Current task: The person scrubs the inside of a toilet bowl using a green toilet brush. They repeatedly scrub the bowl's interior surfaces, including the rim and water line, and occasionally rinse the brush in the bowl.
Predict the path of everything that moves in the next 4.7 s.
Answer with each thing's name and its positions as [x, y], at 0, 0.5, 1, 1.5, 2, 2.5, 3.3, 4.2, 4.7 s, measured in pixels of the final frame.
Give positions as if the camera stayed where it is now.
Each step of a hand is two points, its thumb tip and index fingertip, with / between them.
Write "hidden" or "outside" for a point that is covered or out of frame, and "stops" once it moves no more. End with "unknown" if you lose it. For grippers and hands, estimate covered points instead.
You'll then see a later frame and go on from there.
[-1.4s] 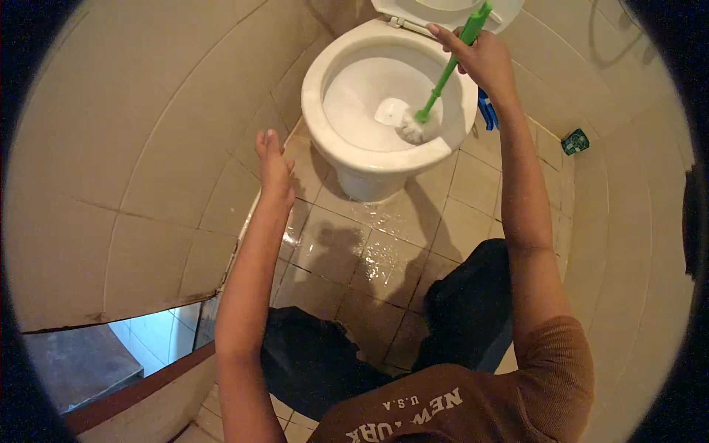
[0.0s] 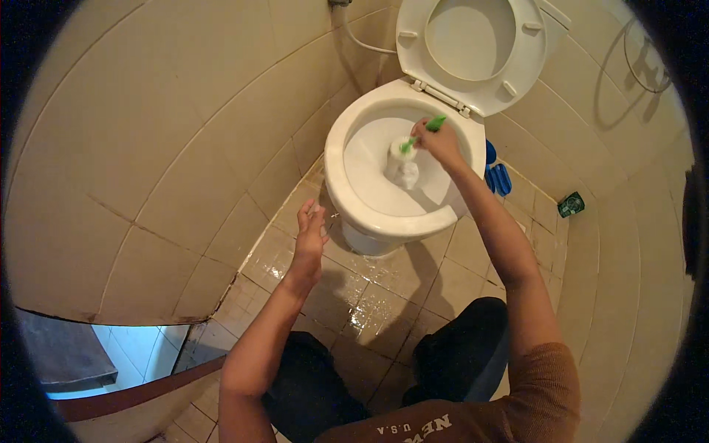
green toilet brush: [417, 137] [402, 146] [412, 150] [430, 157] [434, 162] [441, 164] [405, 179] [449, 148] [435, 157]
left hand: [317, 208]/[313, 200] [322, 206]/[320, 196] [314, 203]/[318, 193] [322, 203]/[322, 194] [318, 197]/[319, 188] [286, 212]/[292, 198] [290, 199]/[303, 187] [315, 200]/[323, 187] [299, 209]/[308, 195]
right hand: [416, 128]/[413, 133] [394, 145]/[401, 148] [412, 158]/[408, 159] [427, 176]/[429, 168] [434, 132]/[423, 140] [433, 177]/[429, 169] [404, 188]/[406, 191] [435, 142]/[447, 149] [447, 128]/[431, 143]

